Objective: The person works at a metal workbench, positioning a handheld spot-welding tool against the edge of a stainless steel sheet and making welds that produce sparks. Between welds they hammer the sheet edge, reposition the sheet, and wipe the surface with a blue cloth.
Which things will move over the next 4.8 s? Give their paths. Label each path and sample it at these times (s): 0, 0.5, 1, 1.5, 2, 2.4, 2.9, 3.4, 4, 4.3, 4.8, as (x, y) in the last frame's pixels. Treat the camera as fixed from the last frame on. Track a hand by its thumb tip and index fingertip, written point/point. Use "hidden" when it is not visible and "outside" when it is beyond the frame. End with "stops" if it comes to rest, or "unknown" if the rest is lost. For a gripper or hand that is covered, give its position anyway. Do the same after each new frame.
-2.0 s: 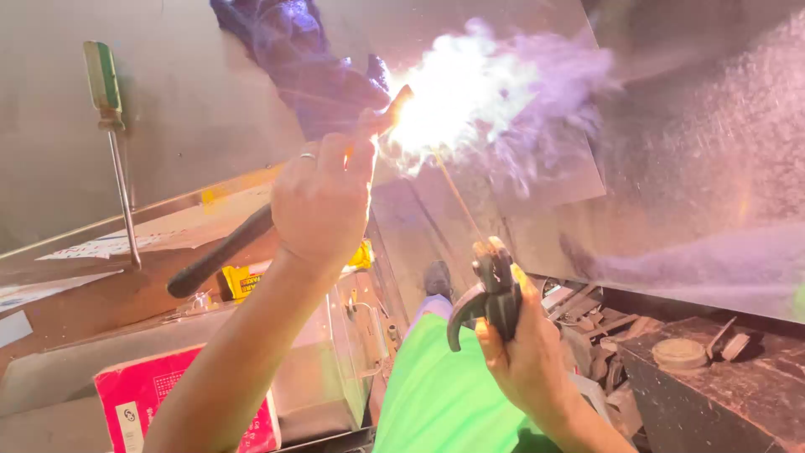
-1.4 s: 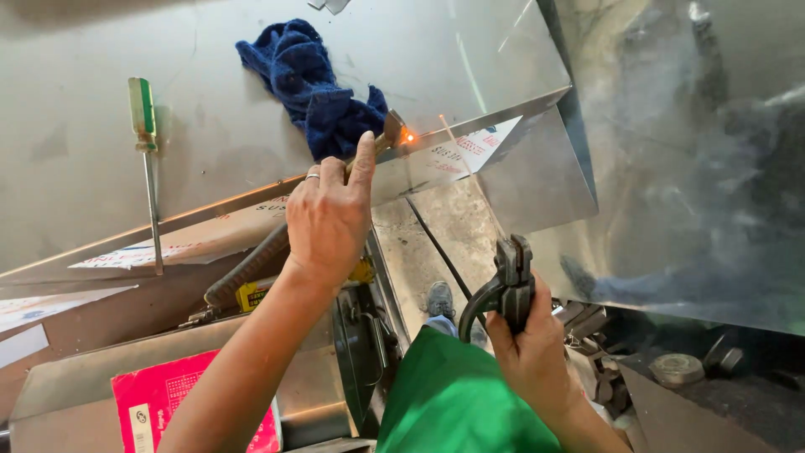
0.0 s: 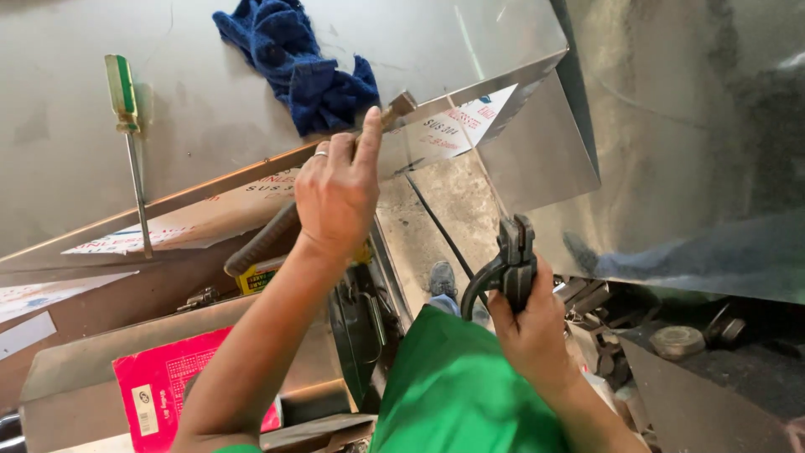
black welding electrode holder with rod: (514, 264) (498, 275) (487, 273) (483, 269) (483, 270) (489, 273) (498, 263) (511, 261) (523, 262) (543, 255) (558, 236)
hammer with yellow and black handle: (330, 179) (324, 196) (323, 198) (321, 197) (321, 195) (322, 195) (323, 195) (324, 198) (332, 194) (286, 115) (363, 149)
left hand: (355, 154)/(372, 108) (349, 166)/(359, 124) (350, 169)/(358, 125) (349, 170)/(357, 125) (361, 156)/(356, 125) (361, 161)/(358, 124) (356, 163)/(358, 127) (352, 168)/(359, 125) (383, 159)/(383, 122) (325, 89)/(294, 75) (407, 112)/(397, 111)
right hand: (497, 294)/(525, 253) (486, 303)/(516, 256) (476, 304)/(507, 252) (472, 299)/(500, 246) (469, 296)/(498, 242) (474, 299)/(504, 251) (481, 292)/(513, 243) (492, 287)/(521, 241) (502, 286)/(526, 253) (517, 280)/(535, 261) (525, 260)/(549, 218)

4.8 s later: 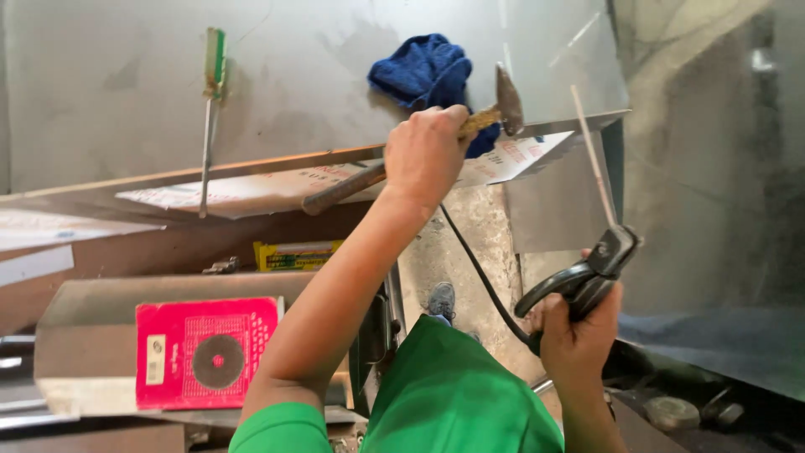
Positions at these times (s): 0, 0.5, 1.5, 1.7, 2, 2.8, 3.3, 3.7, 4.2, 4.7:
black welding electrode holder with rod: (592, 276) (610, 263) (606, 314) (609, 329) (595, 366) outside outside (533, 423) (396, 402) (323, 363)
hammer with yellow and black handle: (421, 154) (416, 174) (156, 238) (84, 384) outside (119, 397) (125, 345) (70, 339) (33, 215) (84, 159)
green-handled screwdriver: (211, 101) (211, 101) (172, 326) (163, 380) outside (153, 272) (184, 252) (166, 251) (144, 250) (122, 248)
left hand: (472, 128)/(462, 126) (470, 142)/(450, 111) (178, 209)/(171, 212) (76, 352)/(101, 344) outside (62, 349)/(83, 365) (108, 287)/(118, 305) (91, 294)/(101, 310) (95, 184)/(96, 168) (167, 139)/(158, 138)
right hand: (555, 292)/(586, 257) (567, 278)/(599, 244) (577, 332)/(592, 294) (579, 345)/(595, 309) (567, 380)/(579, 347) outside outside (507, 427)/(532, 414) (377, 416)/(397, 406) (313, 389)/(341, 345)

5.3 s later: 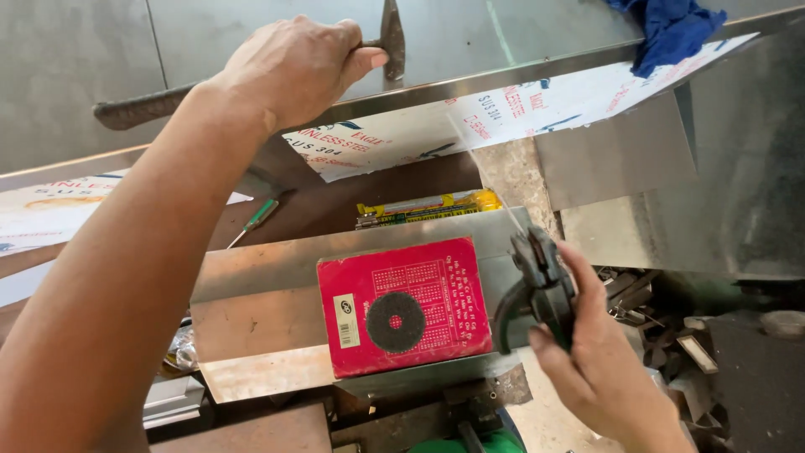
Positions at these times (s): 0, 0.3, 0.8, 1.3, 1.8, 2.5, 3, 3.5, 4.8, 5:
black welding electrode holder with rod: (546, 289) (544, 286) (492, 262) (478, 255) (474, 254) (476, 249) (477, 252) (482, 255) (476, 253) (475, 253)
hammer with yellow and black handle: (264, 83) (269, 93) (252, 66) (254, 75) (253, 76) (253, 75) (256, 77) (253, 78) stops
left hand: (382, 55)/(344, 64) (385, 63)/(347, 66) (384, 56)/(348, 60) (383, 61)/(347, 62) (381, 63)/(345, 65) (381, 65)/(342, 67) (383, 64)/(346, 66) (383, 63)/(345, 67) (367, 64)/(337, 69) (371, 67)/(336, 69)
right hand: (533, 337)/(573, 253) (532, 327)/(581, 249) (487, 308)/(523, 230) (471, 297)/(506, 219) (468, 292)/(503, 217) (469, 292)/(504, 215) (470, 292)/(505, 216) (475, 289)/(508, 215) (466, 289)/(502, 215) (465, 291)/(504, 216)

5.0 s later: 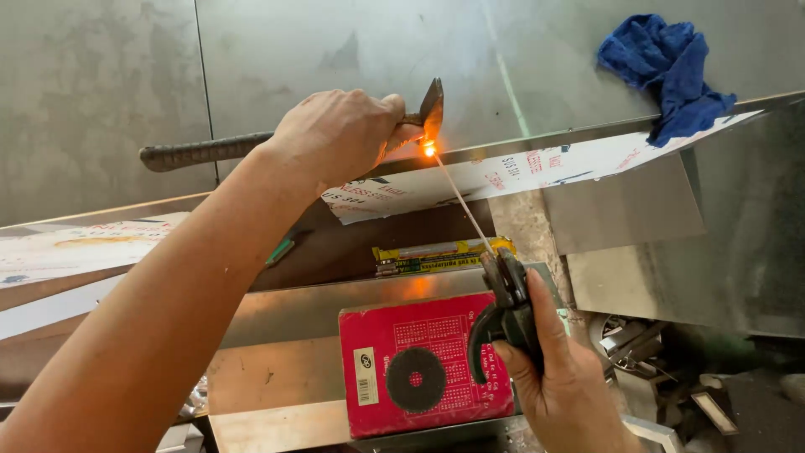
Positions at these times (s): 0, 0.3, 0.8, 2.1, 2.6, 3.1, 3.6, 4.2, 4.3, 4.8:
black welding electrode holder with rod: (512, 311) (510, 311) (510, 310) (511, 308) (540, 315) (636, 352) (672, 396) (651, 423) stops
hammer with yellow and black handle: (298, 137) (298, 140) (299, 139) (300, 141) (301, 144) (311, 156) (317, 174) (319, 184) (322, 183) (325, 199)
left hand: (414, 128)/(379, 127) (415, 130)/(379, 130) (380, 132)/(391, 140) (403, 129)/(384, 128) (407, 130)/(381, 128) (416, 127)/(379, 125) (418, 126)/(374, 128) (410, 123)/(371, 127) stops
right hand: (501, 350)/(542, 275) (501, 352)/(542, 277) (504, 347)/(543, 271) (503, 346)/(542, 271) (527, 357)/(572, 282) (608, 389)/(683, 333) (641, 425)/(720, 383) (627, 449)/(699, 406) (624, 448)/(693, 403) (621, 452)/(687, 409)

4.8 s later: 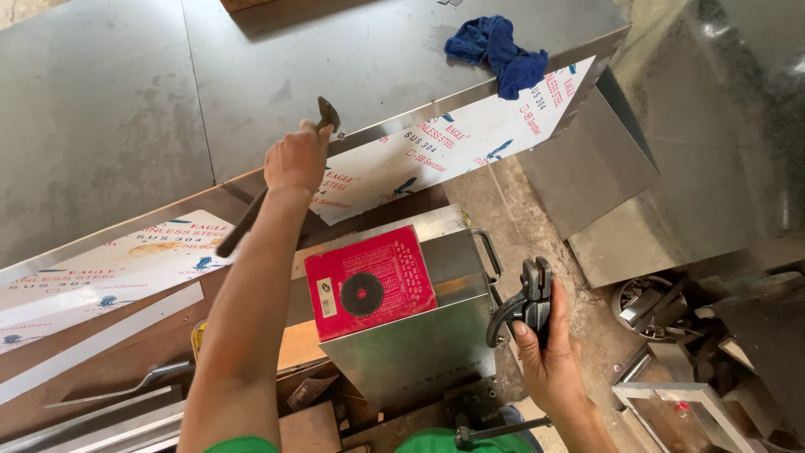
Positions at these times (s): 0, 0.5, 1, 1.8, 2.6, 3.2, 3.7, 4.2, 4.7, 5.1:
black welding electrode holder with rod: (535, 302) (529, 300) (543, 291) (571, 285) (542, 276) (537, 282) (570, 276) (575, 281) (552, 259) (550, 255)
hammer with yellow and black handle: (279, 184) (296, 198) (237, 159) (220, 154) stops
blue cloth: (497, 54) (497, 54) (497, 54) (436, 83) (325, 125) (346, 119) (533, 51) (309, 139) (370, 117) (318, 133)
left hand: (330, 128)/(311, 142) (335, 145)/(316, 157) (268, 114)/(255, 118) (456, 113)/(451, 82) (350, 145)/(342, 119) (362, 143)/(361, 106) (528, 72)/(550, 45) (311, 159)/(317, 135) (386, 139)/(382, 110) (336, 153)/(330, 126)
right hand: (519, 326)/(561, 282) (512, 321)/(554, 276) (524, 314)/(567, 272) (551, 299)/(601, 268) (524, 290)/(564, 251) (520, 297)/(562, 266) (551, 289)/(598, 268) (559, 293)/(613, 260) (539, 273)/(586, 241) (533, 268)/(582, 236)

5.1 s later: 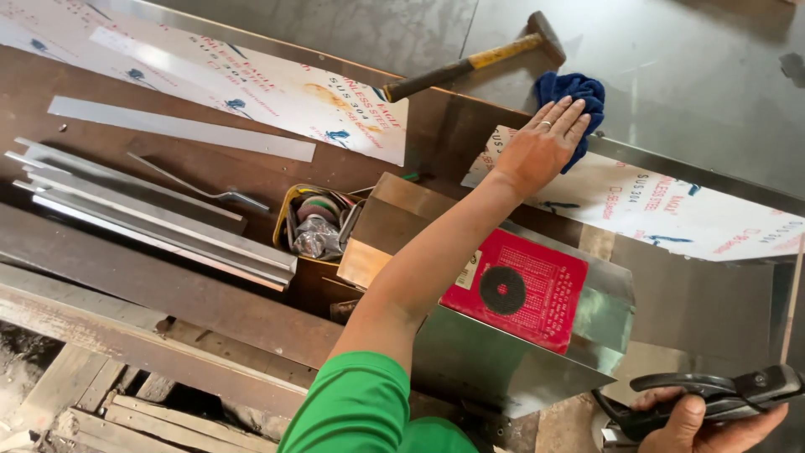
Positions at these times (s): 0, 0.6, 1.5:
black welding electrode holder with rod: (717, 395) (685, 367) (685, 380)
hammer with yellow and black handle: (475, 62) (466, 56) (459, 58)
blue cloth: (569, 111) (483, 196) (525, 177)
left hand: (566, 141)/(583, 112) (459, 69)/(445, 46) (525, 172)/(515, 173)
right hand: (691, 393)/(767, 406) (663, 369)/(737, 364) (662, 382)/(731, 387)

